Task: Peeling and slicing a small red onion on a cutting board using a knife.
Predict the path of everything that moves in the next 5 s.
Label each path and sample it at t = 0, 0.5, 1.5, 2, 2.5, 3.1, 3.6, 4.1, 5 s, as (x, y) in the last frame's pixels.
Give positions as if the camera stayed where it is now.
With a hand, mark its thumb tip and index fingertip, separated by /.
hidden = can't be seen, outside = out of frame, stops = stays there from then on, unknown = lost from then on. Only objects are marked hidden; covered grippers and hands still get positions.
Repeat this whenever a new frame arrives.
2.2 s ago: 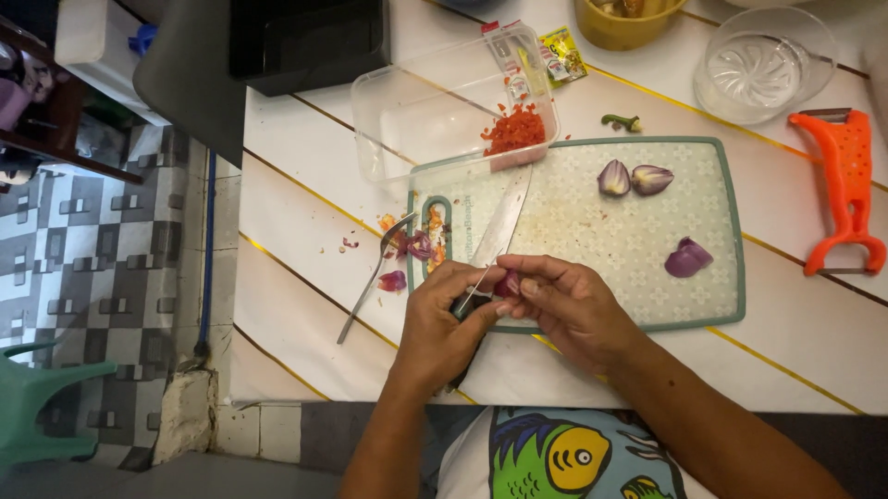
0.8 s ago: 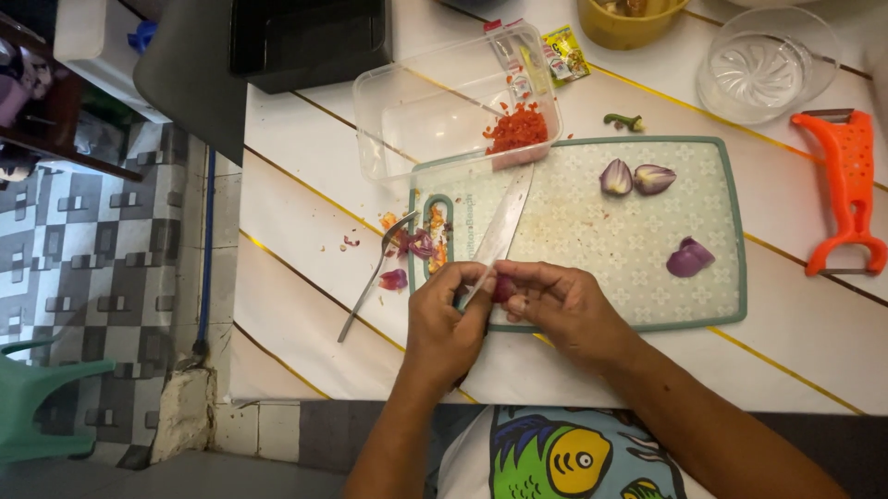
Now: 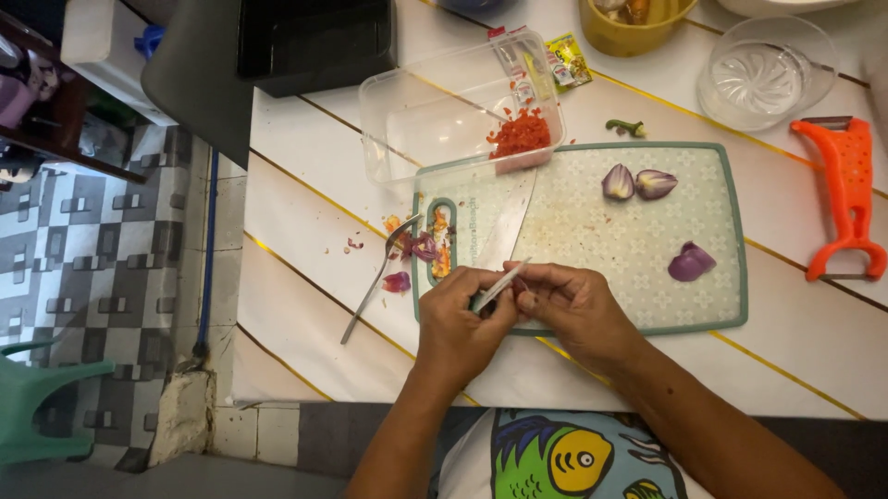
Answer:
small paring knife with blue handle: (487, 297) (475, 295) (485, 293) (455, 291) (472, 293) (470, 289) (475, 294) (468, 291) (466, 284)
left hand: (508, 289)/(509, 283) (513, 290)/(509, 271) (504, 284)/(508, 276) (495, 281)/(496, 266) (504, 284)/(505, 279) (499, 279)/(510, 274) (509, 291)/(511, 279) (500, 288)/(504, 283) (491, 280)/(496, 276)

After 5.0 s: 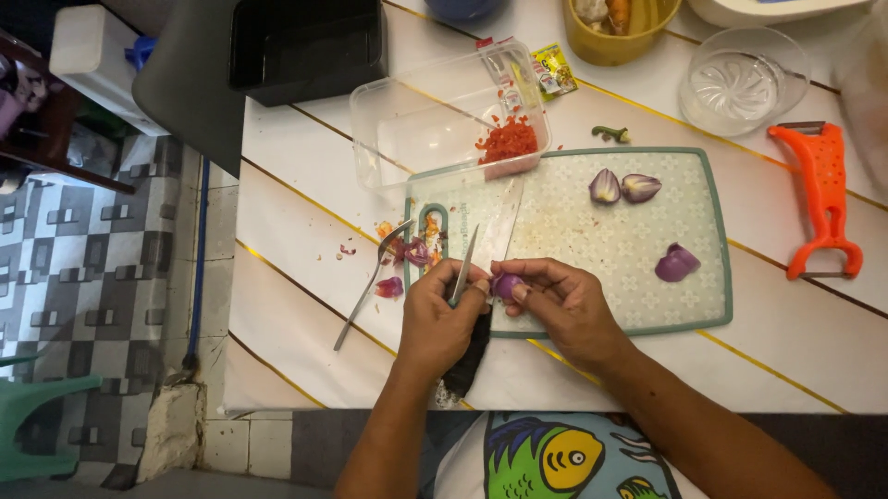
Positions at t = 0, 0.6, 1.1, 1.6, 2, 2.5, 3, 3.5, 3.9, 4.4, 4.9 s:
small paring knife with blue handle: (458, 288) (466, 306) (453, 296) (452, 297) (459, 302) (457, 299) (459, 293) (459, 289) (442, 285) (355, 274) (447, 297)
piece of red onion skin: hidden hidden hidden hidden hidden hidden hidden hidden (481, 286) (392, 268) (397, 265)
left hand: (482, 284)/(486, 281) (492, 294)/(492, 283) (481, 299)/(480, 278) (480, 295)/(482, 280) (497, 294)/(494, 282) (480, 287)/(483, 288) (482, 290)/(485, 291) (483, 287)/(487, 291) (463, 278)/(469, 280) (373, 267)/(382, 260) (491, 302)/(483, 270)
right hand: (513, 290)/(501, 265) (509, 301)/(500, 268) (501, 305)/(489, 274) (501, 309)/(500, 264) (498, 309)/(501, 261) (496, 307)/(498, 260) (500, 306)/(492, 273) (501, 299)/(492, 267) (511, 292)/(500, 268) (516, 288)/(503, 261) (508, 295)/(500, 265)

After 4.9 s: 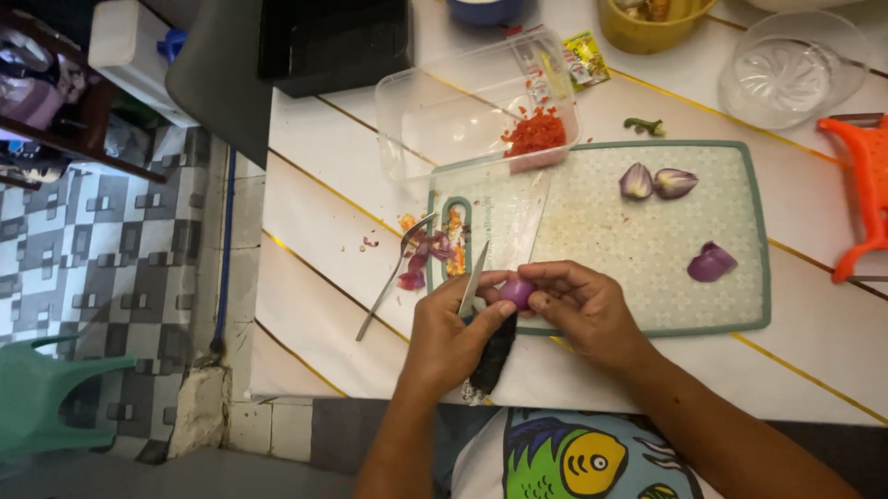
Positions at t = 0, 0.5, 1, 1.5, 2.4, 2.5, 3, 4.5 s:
small paring knife with blue handle: (468, 299) (471, 299) (477, 298) (489, 299) (463, 295) (448, 293) (414, 277) (460, 286)
red onion half: (516, 292) (523, 293) (528, 298) (598, 273) (713, 231) hidden hidden (712, 215)
red onion half: (674, 183) (674, 183) (674, 183) (674, 183) (674, 183) (674, 183) (684, 184) (514, 241)
left hand: (514, 306)/(506, 273) (521, 303)/(505, 285) (525, 304)/(519, 287) (536, 316)/(528, 284) (497, 294)/(489, 258) (470, 287)/(469, 252) (415, 291)/(419, 246) (474, 287)/(472, 247)
right hand: (531, 299)/(523, 268) (525, 312)/(513, 267) (542, 309)/(525, 277) (603, 289)/(585, 265) (709, 214)/(710, 165) (671, 212)/(677, 157) (677, 201)/(672, 164) (525, 246)/(503, 229)

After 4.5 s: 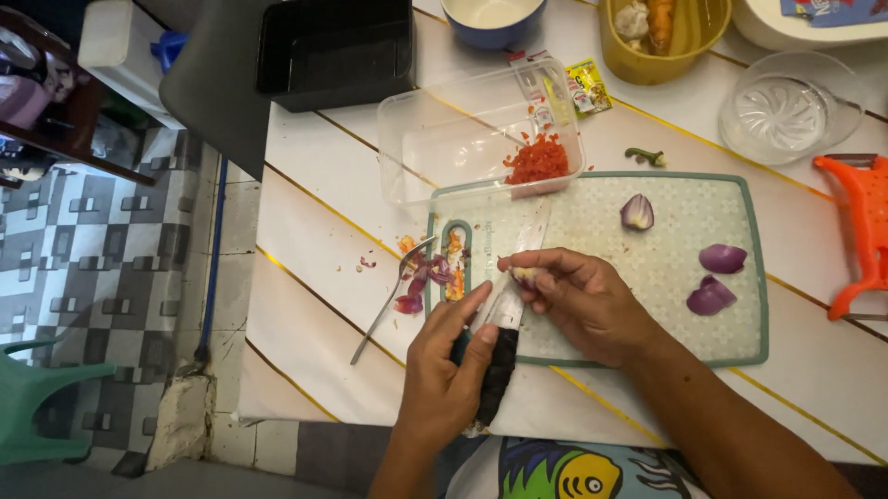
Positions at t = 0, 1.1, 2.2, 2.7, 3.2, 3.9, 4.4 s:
small paring knife with blue handle: (475, 324) (488, 330) (498, 321) (500, 316) (499, 310) stops
left hand: (490, 327)/(486, 283) (510, 328)/(500, 283) (522, 321)/(505, 270) (521, 315)/(509, 270) (519, 308)/(510, 268) (524, 303)/(511, 259) (516, 304)/(507, 264)
right hand: (538, 281)/(515, 262) (526, 298)/(513, 265) (525, 292)/(518, 265) stops

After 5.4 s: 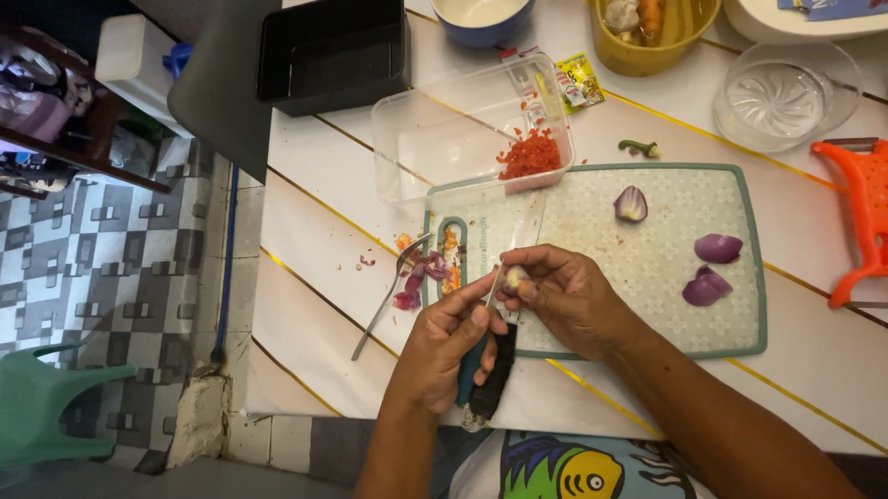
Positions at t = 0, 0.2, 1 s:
left hand: (489, 311)/(497, 273) (486, 309)/(498, 270) (508, 308)/(502, 267)

